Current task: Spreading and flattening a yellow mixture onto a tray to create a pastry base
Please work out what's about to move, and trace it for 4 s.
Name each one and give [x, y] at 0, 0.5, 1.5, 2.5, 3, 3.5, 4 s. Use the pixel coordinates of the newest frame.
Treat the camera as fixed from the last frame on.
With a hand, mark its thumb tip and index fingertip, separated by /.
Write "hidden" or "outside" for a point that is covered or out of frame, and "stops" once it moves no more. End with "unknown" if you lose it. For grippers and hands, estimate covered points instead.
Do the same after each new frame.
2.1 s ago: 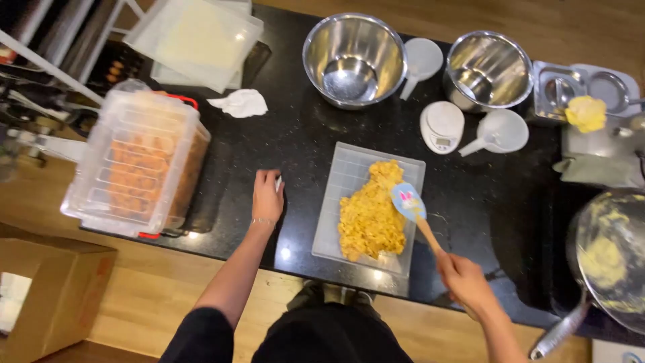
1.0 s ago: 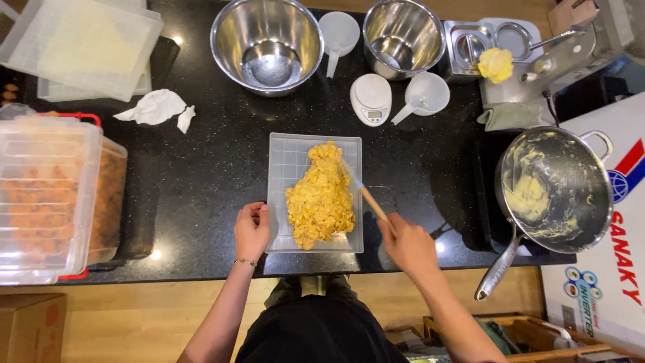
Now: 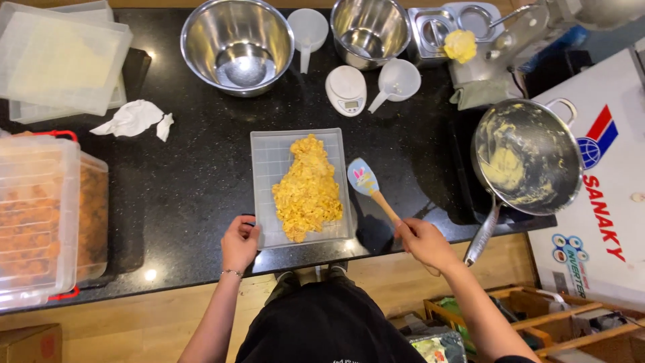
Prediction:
blue bunny spatula with wooden handle: [388, 210] [353, 190] [271, 169] [96, 199] [122, 212] [104, 220] [120, 208]
clear plastic storage box lid: [15, 220] [15, 220] outside [9, 233] [23, 234] [8, 236] [7, 237]
left hand: [258, 229]/[257, 222] [125, 258]/[113, 261] outside outside outside outside outside
right hand: [396, 223]/[398, 241] [365, 219]/[372, 218] [273, 202]/[284, 215] [71, 245]/[89, 241] [86, 255]/[105, 256] [74, 253]/[93, 258] [74, 237]/[94, 231]

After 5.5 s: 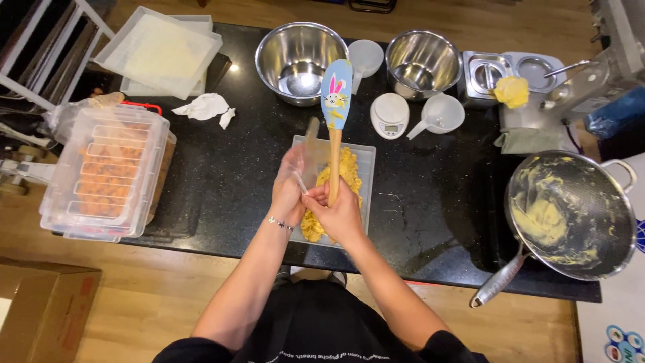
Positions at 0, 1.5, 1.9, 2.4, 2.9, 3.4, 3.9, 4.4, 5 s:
blue bunny spatula with wooden handle: [335, 156] [345, 207] [348, 219] [350, 217] [338, 219] [350, 219] [343, 233] [348, 223] [350, 226]
left hand: [301, 161]/[298, 145] [352, 179]/[356, 182] [350, 180]/[356, 202] [338, 191]/[351, 197] [326, 185]/[340, 187] [357, 191]/[358, 191] [334, 171]/[332, 183] [343, 175]/[344, 187] [328, 176]/[328, 194]
right hand: [305, 201]/[324, 194] [350, 215]/[342, 237] [354, 230]/[345, 250] [356, 225]/[346, 244] [342, 226]/[334, 248] [356, 227]/[349, 248] [347, 241]/[346, 265] [349, 244]/[353, 257] [351, 252]/[355, 266]

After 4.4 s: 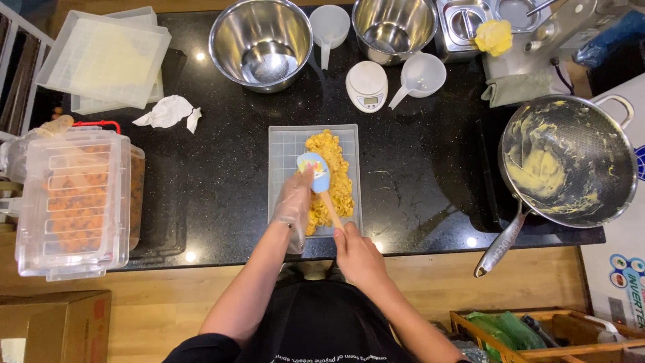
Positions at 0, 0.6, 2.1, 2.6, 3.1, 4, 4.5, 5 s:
blue bunny spatula with wooden handle: [331, 210] [333, 212] [369, 217] [353, 221] [371, 223] [331, 197] [376, 202] [362, 210]
left hand: [316, 162]/[321, 172] [303, 162]/[308, 180] [307, 170]/[307, 170] [332, 198]/[332, 178] [326, 185]/[325, 172] [314, 178]/[320, 179] [312, 169]/[298, 163] [351, 191]/[342, 170]
right hand: [335, 231]/[342, 243] [338, 239]/[345, 251] [380, 243]/[385, 251] [360, 239]/[367, 245] [386, 239]/[384, 256] [340, 214]/[334, 234] [379, 211]/[375, 228] [367, 220]/[363, 239]

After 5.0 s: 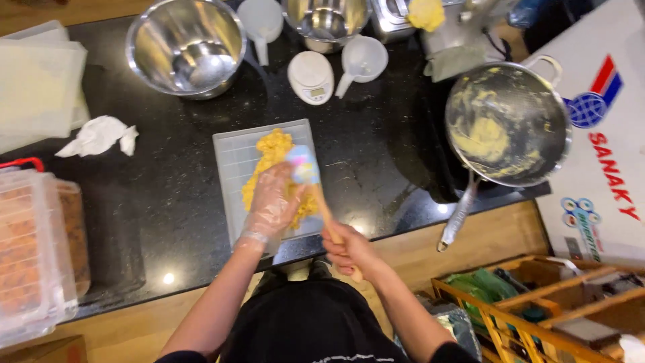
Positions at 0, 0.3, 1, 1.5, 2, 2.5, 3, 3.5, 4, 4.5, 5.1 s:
blue bunny spatula with wooden handle: [322, 207] [303, 205] [292, 207] [291, 197] [286, 201] [296, 190] [309, 191] [292, 194] [289, 190] [286, 192] [307, 190]
left hand: [309, 190]/[295, 170] [294, 187]/[286, 183] [284, 178]/[269, 177] [267, 172]/[262, 174] [273, 173]/[269, 175] [273, 188]/[269, 191] [279, 179]/[276, 179] [283, 175]/[278, 177] [273, 179]/[267, 174] [277, 185]/[274, 181] [275, 197]/[275, 196]
right hand: [328, 216]/[329, 236] [311, 218]/[313, 237] [299, 219]/[305, 239] [300, 212]/[302, 234] [291, 220]/[297, 228] [308, 204]/[307, 224] [318, 209]/[319, 228] [303, 215]/[307, 231] [302, 208]/[301, 229] [298, 207]/[296, 227] [318, 205]/[315, 227]

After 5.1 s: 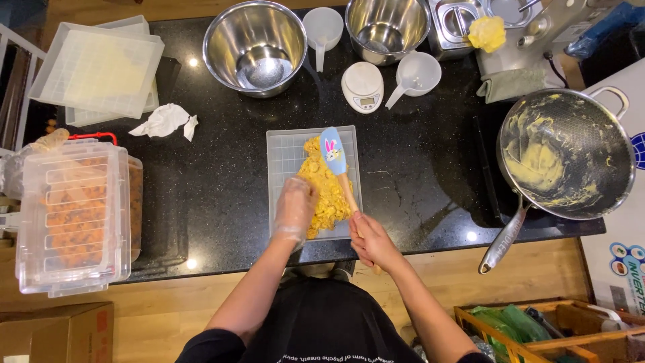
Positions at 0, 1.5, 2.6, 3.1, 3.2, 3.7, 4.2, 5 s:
blue bunny spatula with wooden handle: [349, 194] [331, 220] [350, 215] [353, 215] [352, 215] [350, 224] [353, 220] [387, 217]
left hand: [317, 196]/[317, 196] [287, 151]/[300, 176] [308, 186]/[305, 181] [321, 198]/[318, 187] [320, 197]/[314, 188] [304, 200]/[310, 194] [313, 202]/[316, 193] [316, 185]/[314, 172]
right hand: [358, 210]/[352, 230] [339, 242]/[346, 253] [370, 234]/[375, 238] [372, 239]/[377, 243] [370, 239]/[376, 244] [370, 245]/[373, 250] [371, 238]/[374, 247] [386, 244]/[391, 254]

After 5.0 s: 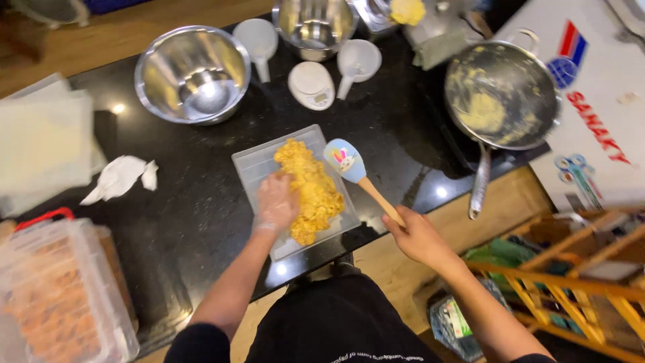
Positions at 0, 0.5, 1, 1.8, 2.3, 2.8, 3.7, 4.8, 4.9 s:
blue bunny spatula with wooden handle: [378, 198] [531, 139] [531, 132] [533, 140] stops
left hand: [299, 191]/[293, 179] [299, 184]/[282, 172] [307, 180]/[290, 167] [303, 128]/[279, 133] [293, 147]/[325, 135] [297, 159]/[329, 149] [279, 218]/[240, 229] [372, 199]/[370, 190] [367, 199]/[364, 193]
right hand: [385, 223]/[392, 230] [544, 155]/[553, 161] [550, 134]/[558, 130] [342, 226]/[333, 199] [361, 159]/[359, 154] [339, 155]/[336, 152] [314, 133]/[311, 135] [360, 179]/[343, 168] [361, 169]/[342, 159]

